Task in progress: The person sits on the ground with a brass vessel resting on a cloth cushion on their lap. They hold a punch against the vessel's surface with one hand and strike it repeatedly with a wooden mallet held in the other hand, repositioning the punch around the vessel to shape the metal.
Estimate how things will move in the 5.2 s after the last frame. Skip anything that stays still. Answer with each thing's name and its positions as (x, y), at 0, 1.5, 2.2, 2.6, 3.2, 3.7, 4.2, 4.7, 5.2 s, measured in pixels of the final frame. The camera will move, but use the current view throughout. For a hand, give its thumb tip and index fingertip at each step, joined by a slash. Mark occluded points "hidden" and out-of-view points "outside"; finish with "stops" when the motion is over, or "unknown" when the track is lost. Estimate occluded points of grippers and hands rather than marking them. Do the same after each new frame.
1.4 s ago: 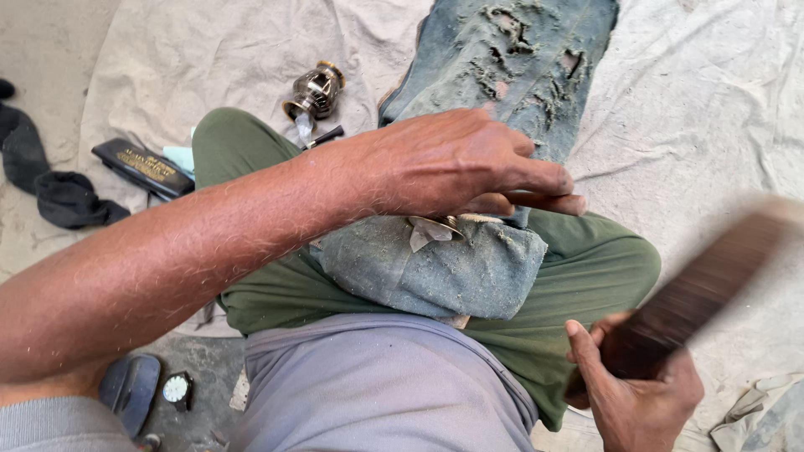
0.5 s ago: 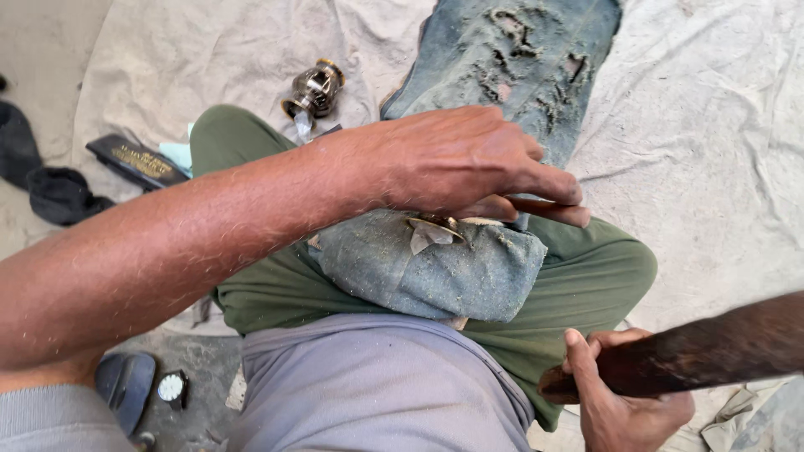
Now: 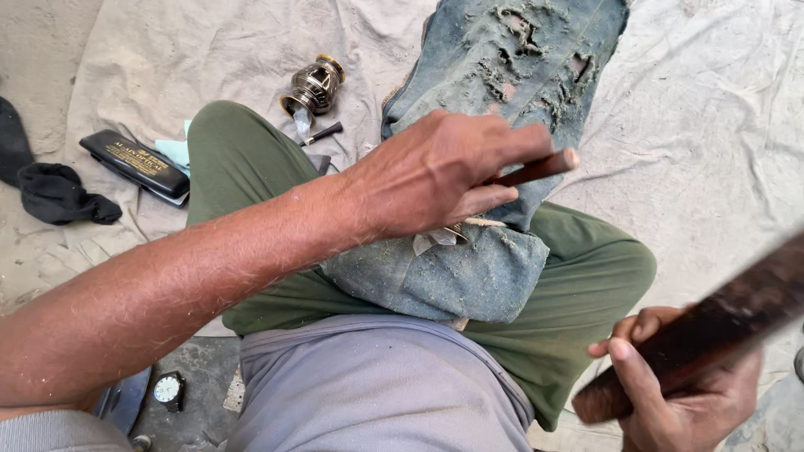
dark wooden mallet: (703, 333) (770, 322) (767, 316) (769, 321) (750, 323) outside (786, 202) outside outside
thin brown punch: (530, 171) (560, 205) (558, 207) (559, 207) (527, 155) (536, 176) (537, 173) (544, 178) (555, 181)
left hand: (523, 196)/(559, 154) (528, 228)/(592, 185) (530, 237)/(597, 193) (528, 237)/(595, 192) (517, 196)/(551, 137) (517, 210)/(558, 155) (523, 206)/(562, 150) (533, 202)/(573, 146) (526, 212)/(574, 155)
right hand: (614, 334)/(645, 317) (667, 313)/(691, 313) (657, 317)/(681, 322) (655, 326)/(681, 328) (654, 306)/(686, 301) (733, 280)/(774, 251) (729, 264)/(769, 239) (737, 279)/(780, 265) (733, 292)/(754, 278)

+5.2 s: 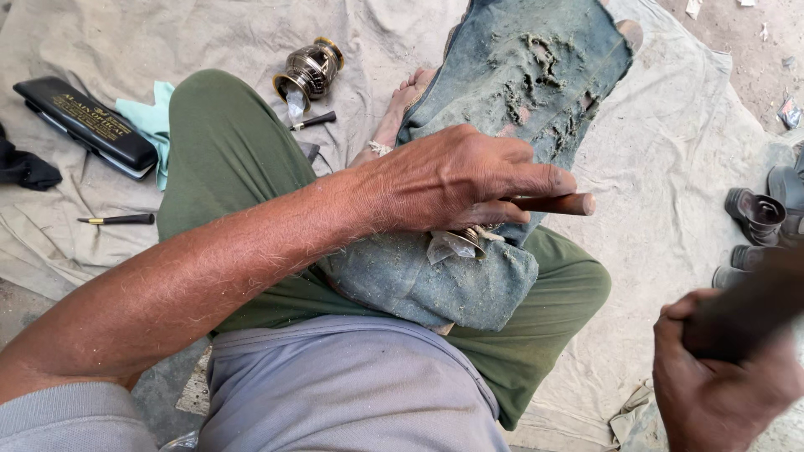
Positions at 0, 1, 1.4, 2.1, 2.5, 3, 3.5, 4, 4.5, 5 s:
dark wooden mallet: (751, 308) (749, 298) (750, 284) (660, 187) (652, 210) (658, 208) (725, 218) (780, 245) (776, 241) (655, 237)
thin brown punch: (550, 203) (551, 207) (541, 179) (510, 171) (513, 184) (515, 186) (519, 187) (522, 188) stops
left hand: (519, 228)/(570, 182) (533, 224)/(579, 186) (528, 213)/(568, 168) (506, 207)/(526, 156) (510, 207)/(532, 160) (505, 211)/(537, 174) stops
right hand: (671, 312)/(689, 302) (670, 315)/(698, 311) (641, 300)/(671, 291) (706, 269)/(731, 239) (718, 280)/(741, 234) (701, 286)/(728, 253) (685, 286)/(715, 256) (695, 287)/(731, 265) (690, 282)/(719, 268) (691, 286)/(712, 277)

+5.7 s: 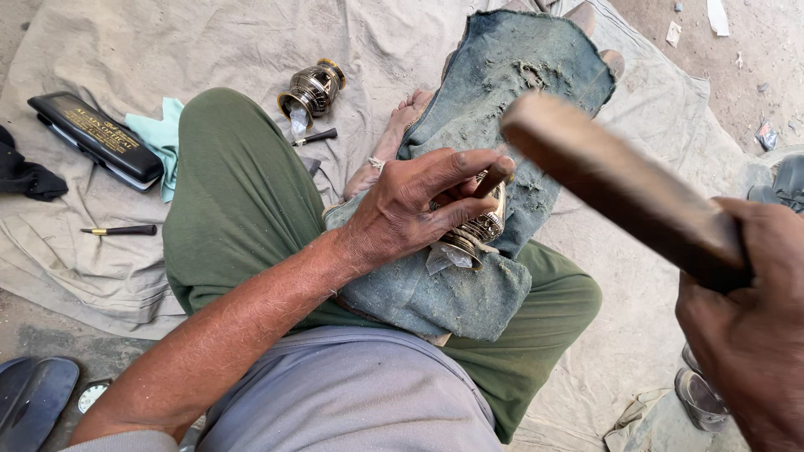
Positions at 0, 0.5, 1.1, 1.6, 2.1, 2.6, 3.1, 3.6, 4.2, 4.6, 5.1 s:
dark wooden mallet: (628, 191) (663, 184) (624, 217) (633, 224) (661, 212) (633, 213) (716, 194) (786, 174) (640, 209) (635, 220) (539, 309)
thin brown punch: (491, 180) (497, 187) (500, 193) (502, 189) (503, 185) (501, 188) (505, 186) (505, 186) (506, 187) (502, 189) (390, 119)
left hand: (488, 215)/(500, 167) (493, 218)/(511, 177) (498, 221)/(524, 171) (494, 217)/(515, 181) (492, 214)/(511, 177) (495, 216)/(517, 162) (494, 215)/(511, 169) (500, 213)/(519, 161) (495, 215)/(515, 171) (494, 210)/(511, 170) (397, 158)/(388, 94)
right hand: (694, 258)/(715, 213) (681, 272)/(706, 241) (697, 272)/(732, 245) (689, 270)/(720, 248) (704, 280)/(728, 261) (712, 269)/(733, 243) (713, 269)/(742, 238) (713, 270)/(737, 256) (720, 273)/(746, 250) (711, 277)/(732, 272) (491, 332)/(510, 315)

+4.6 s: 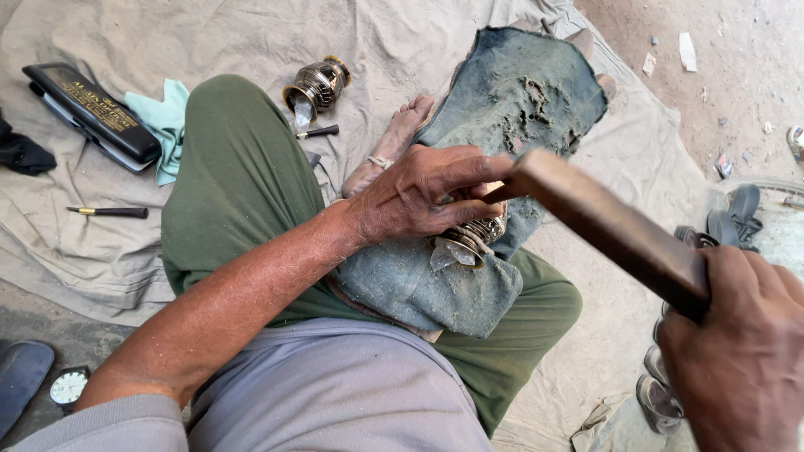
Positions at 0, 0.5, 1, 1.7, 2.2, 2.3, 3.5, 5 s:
dark wooden mallet: (616, 232) (519, 313) (566, 342) (531, 321) (564, 340) (566, 350) (635, 313) (613, 272)
thin brown punch: (500, 195) (397, 120) (526, 229) (524, 252) (525, 244) (527, 242) (530, 229) (521, 222)
left hand: (491, 215)/(510, 178) (401, 158)/(396, 96) (505, 239)/(529, 214) (543, 267)/(513, 245) (486, 240)/(535, 231) (489, 242)/(535, 230) (502, 251)/(549, 222) (497, 245)/(554, 210)
right hand: (681, 288)/(699, 284) (473, 335)/(491, 319) (491, 345)/(531, 333) (488, 340)/(501, 330) (493, 337)/(516, 338) (503, 337)/(530, 338) (566, 318)/(589, 311) (639, 317)/(667, 290)

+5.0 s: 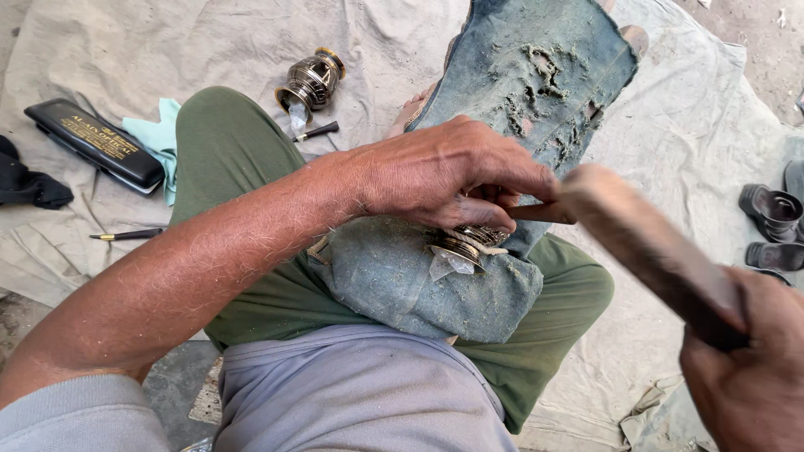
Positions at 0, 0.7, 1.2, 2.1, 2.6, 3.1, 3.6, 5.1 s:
dark wooden mallet: (656, 255) outside (689, 217) (595, 216) (655, 226) (634, 229) (623, 241) (575, 293)
thin brown punch: (536, 213) (532, 195) (529, 192) (469, 184) (437, 195) (427, 184) (424, 181) (538, 238)
engraved brass vessel: (475, 232) (475, 232) (475, 232) (481, 211) (477, 209) (470, 204) (466, 204) (433, 245)
left hand: (511, 239)/(573, 198) (514, 230)/(566, 184) (511, 226)/(546, 170) (466, 206)/(489, 170) (436, 220)/(454, 183) (428, 217)/(423, 194) (423, 212)/(423, 183) (530, 242)/(544, 223)
right hand: (689, 305)/(722, 274) (733, 279)/(761, 272) (746, 262)/(764, 263) (513, 290)/(536, 252) (522, 286)/(551, 254) (513, 299)/(539, 270) (505, 310)/(533, 281) (518, 349)/(552, 337)

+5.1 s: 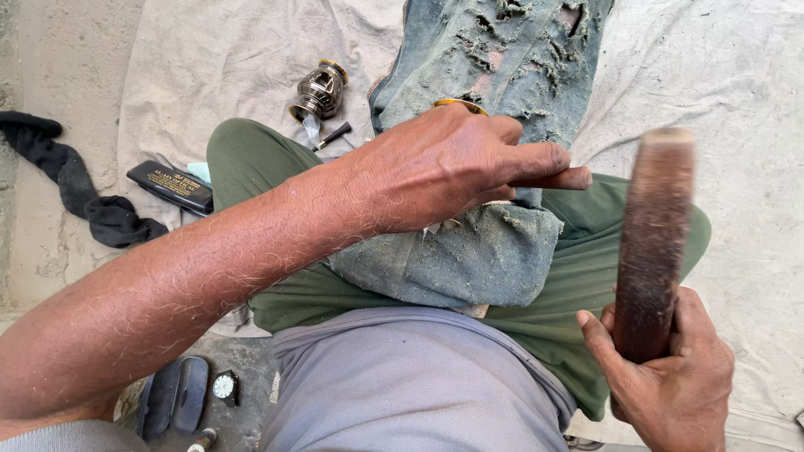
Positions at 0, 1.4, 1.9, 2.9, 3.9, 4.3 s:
dark wooden mallet: (653, 245) (702, 289) (667, 278) (655, 225) (673, 241) (757, 297)
left hand: (541, 186)/(554, 161) (518, 212)/(579, 181) (533, 210)/(563, 182) (516, 188)/(568, 139) (523, 202)/(588, 154) (529, 205)/(594, 166)
right hand: (589, 321)/(632, 302) (582, 315)/(610, 309) (580, 322)/(605, 319) (642, 288)/(686, 281) (638, 278)/(681, 269) (641, 281)/(684, 273)

